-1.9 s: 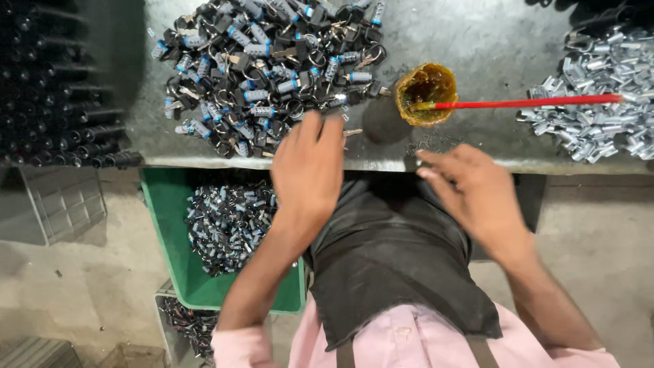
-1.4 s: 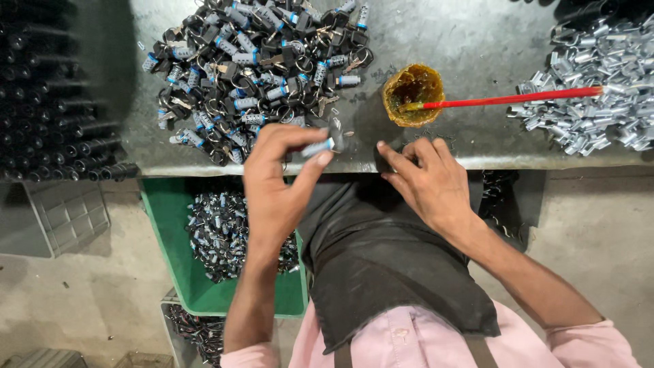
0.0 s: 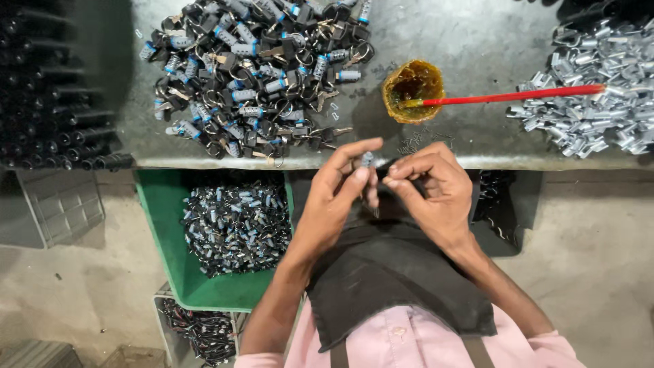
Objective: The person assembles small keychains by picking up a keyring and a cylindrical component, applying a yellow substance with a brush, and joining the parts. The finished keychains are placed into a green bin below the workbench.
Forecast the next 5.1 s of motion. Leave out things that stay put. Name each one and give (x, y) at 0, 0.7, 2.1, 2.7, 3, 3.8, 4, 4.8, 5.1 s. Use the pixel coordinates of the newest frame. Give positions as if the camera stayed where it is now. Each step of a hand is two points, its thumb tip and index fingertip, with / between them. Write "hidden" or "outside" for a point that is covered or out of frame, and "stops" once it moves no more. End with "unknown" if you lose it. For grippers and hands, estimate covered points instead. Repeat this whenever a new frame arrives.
red-handled brush: (503, 97) (503, 97) (503, 97) (503, 97) (503, 97) (503, 97) (503, 97) (530, 140) (512, 124)
grey lock cylinder with keys: (368, 164) (383, 186) hidden hidden hidden hidden hidden hidden hidden
grey lock cylinder with keys: hidden hidden hidden (276, 140) (360, 179) (375, 182) (380, 190) (380, 130) (364, 161)
left hand: (371, 170)/(380, 148) (374, 187)/(388, 175) (320, 130)/(303, 125) (287, 143)/(286, 140) (356, 185)/(365, 167) (365, 190)/(376, 177) (368, 191)/(386, 179) (362, 136)/(375, 131) (346, 168)/(368, 148)
right hand: (391, 179)/(399, 172) (410, 187)/(428, 145) (381, 178)/(373, 160) (400, 183)/(404, 179) (377, 191)/(385, 183) (386, 189)/(391, 180) (389, 200)/(408, 170) (545, 137)/(540, 132) (480, 136)/(486, 124)

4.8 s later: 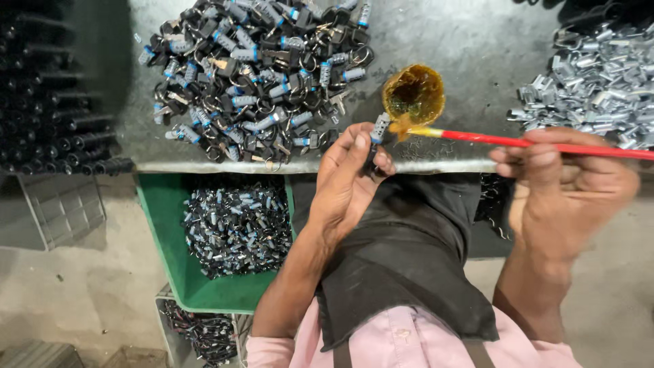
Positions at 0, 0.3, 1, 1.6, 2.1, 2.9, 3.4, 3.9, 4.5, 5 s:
red-handled brush: (526, 144) (509, 128) (512, 86) (512, 86) (512, 86) (512, 86) (512, 86) (512, 86) (512, 86) (522, 112)
grey lock cylinder with keys: (377, 134) (362, 165) hidden hidden hidden hidden hidden hidden hidden hidden
grey lock cylinder with keys: (304, 141) (304, 141) (318, 152) (350, 188) (368, 194) (319, 219) hidden hidden hidden hidden
grey lock cylinder with keys: (300, 119) (300, 119) (300, 119) (300, 119) (300, 119) (300, 119) (312, 121) (356, 181) (371, 191) (376, 164)
left hand: (359, 140)/(373, 134) (344, 172)/(366, 152) (319, 159)/(318, 145) (341, 179)/(362, 181) (357, 179)/(379, 193) (321, 209)/(321, 221) (328, 138)/(314, 117) (352, 180)/(367, 173) (363, 194)/(380, 183) (368, 169)/(373, 159)
right hand: (541, 141)/(536, 136) (477, 140)/(483, 128) (390, 180)/(384, 154) (402, 183)/(411, 180) (402, 191)/(406, 183) (397, 193)/(403, 187) (393, 195)/(399, 193) (379, 192)/(386, 183) (383, 202)/(400, 183) (495, 106)/(500, 98)

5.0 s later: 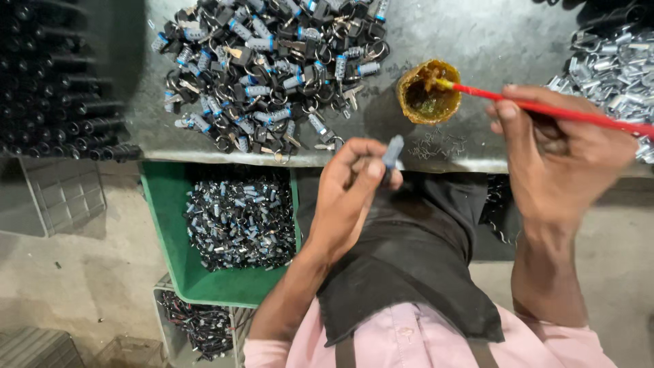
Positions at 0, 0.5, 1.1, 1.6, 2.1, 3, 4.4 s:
red-handled brush: (542, 107) (541, 138) (537, 97) stops
grey lock cylinder with keys: (391, 155) (400, 132) hidden hidden hidden hidden hidden
grey lock cylinder with keys: (319, 125) (319, 125) (319, 125) (315, 167) (374, 177) (389, 183) hidden
left hand: (378, 163)/(383, 153) (380, 140)/(395, 134) (312, 149)/(296, 158) (320, 167)/(335, 154) (369, 189)/(377, 170) (375, 192)/(383, 176) (379, 61)/(379, 62)
right hand: (513, 101)/(519, 92) (540, 133)/(537, 133) (416, 171)/(416, 147) (406, 174)/(413, 140) (395, 186)/(399, 177) (463, 151)/(511, 102) (396, 176)/(405, 140)

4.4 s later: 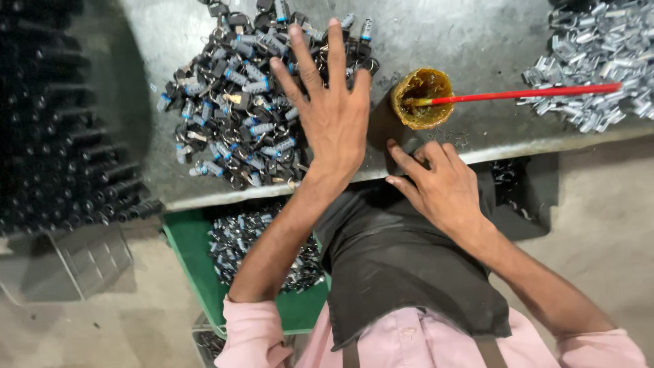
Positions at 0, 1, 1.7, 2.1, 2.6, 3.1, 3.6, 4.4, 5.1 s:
red-handled brush: (514, 94) (514, 94) (514, 94) (514, 94) (514, 94) (514, 94) (514, 94) (514, 94) (507, 109)
grey lock cylinder with keys: hidden (343, 181) (337, 147) (327, 162) (370, 188) (373, 200) (379, 204) (381, 194) (375, 156)
left hand: (354, 81)/(353, 83) (342, 182)/(350, 178) (332, 158)/(327, 138) (327, 169)/(322, 150) (360, 203)/(363, 182) (359, 211)/(371, 195) (372, 216)/(378, 198) (370, 208)/(374, 190) (358, 165)/(377, 149)
right hand: (391, 183)/(392, 148) (383, 182)/(378, 149) (402, 188)/(405, 185) (399, 199)/(400, 196) (376, 200)/(383, 193) (383, 210)/(386, 201) (391, 215)/(397, 205) (452, 158)/(483, 104) (486, 115)/(489, 104)

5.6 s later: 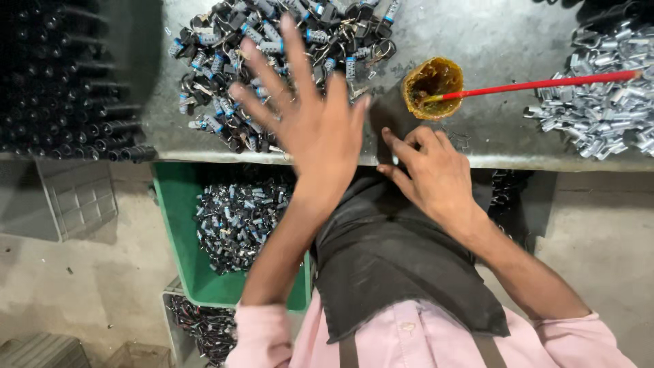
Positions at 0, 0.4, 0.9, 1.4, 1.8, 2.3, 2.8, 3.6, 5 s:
red-handled brush: (531, 86) (531, 86) (531, 86) (531, 86) (531, 86) (536, 104) (521, 103) stops
grey lock cylinder with keys: hidden (319, 115) (373, 170) (385, 166) (397, 173) (397, 129) (360, 170) hidden hidden
grey lock cylinder with keys: hidden hidden hidden hidden hidden hidden hidden (372, 79) (392, 179)
left hand: (363, 105)/(336, 101) (327, 119)/(320, 113) (387, 170)/(380, 172) (380, 172)/(385, 160) (386, 176)/(397, 169) (381, 128)/(394, 127) (343, 165)/(373, 143) (369, 85)/(355, 78) (387, 188)/(394, 171)
right hand: (387, 171)/(385, 135) (404, 179)/(406, 170) (399, 180)/(401, 170) (403, 177)/(410, 170) (404, 185)/(418, 169) (522, 102)/(527, 93) (467, 152)/(470, 132) (382, 174)/(377, 162) (407, 187)/(415, 181)

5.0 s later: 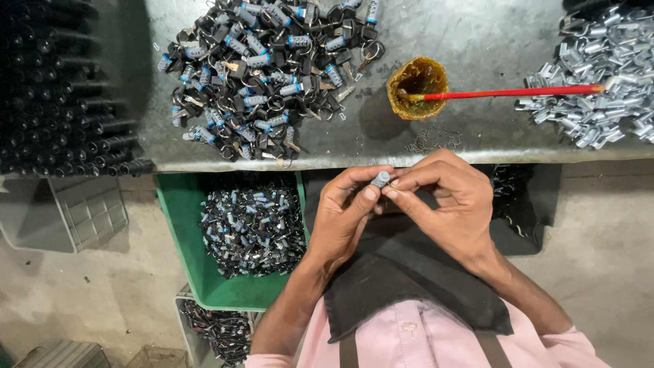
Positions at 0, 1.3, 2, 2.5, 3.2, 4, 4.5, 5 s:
red-handled brush: (505, 93) (528, 136) (510, 76) (510, 76) (510, 76) (492, 71) (533, 116) (512, 106)
grey lock cylinder with keys: (380, 181) (379, 135) hidden hidden hidden hidden hidden hidden
grey lock cylinder with keys: hidden hidden hidden (304, 136) (370, 180) (369, 145) (381, 134) hidden
left hand: (375, 191)/(382, 172) (366, 144)/(380, 138) (380, 39)/(376, 2) (305, 141)/(317, 124) (365, 185)/(373, 170) (359, 153)/(365, 143) (363, 139)/(380, 133) (327, 138)/(326, 128)
right hand: (393, 190)/(400, 183) (511, 130)/(512, 127) (449, 180)/(448, 164) (418, 154)/(421, 131) (382, 192)/(388, 187) (471, 88)/(476, 71) (499, 103)/(501, 96) (389, 172)/(388, 137)

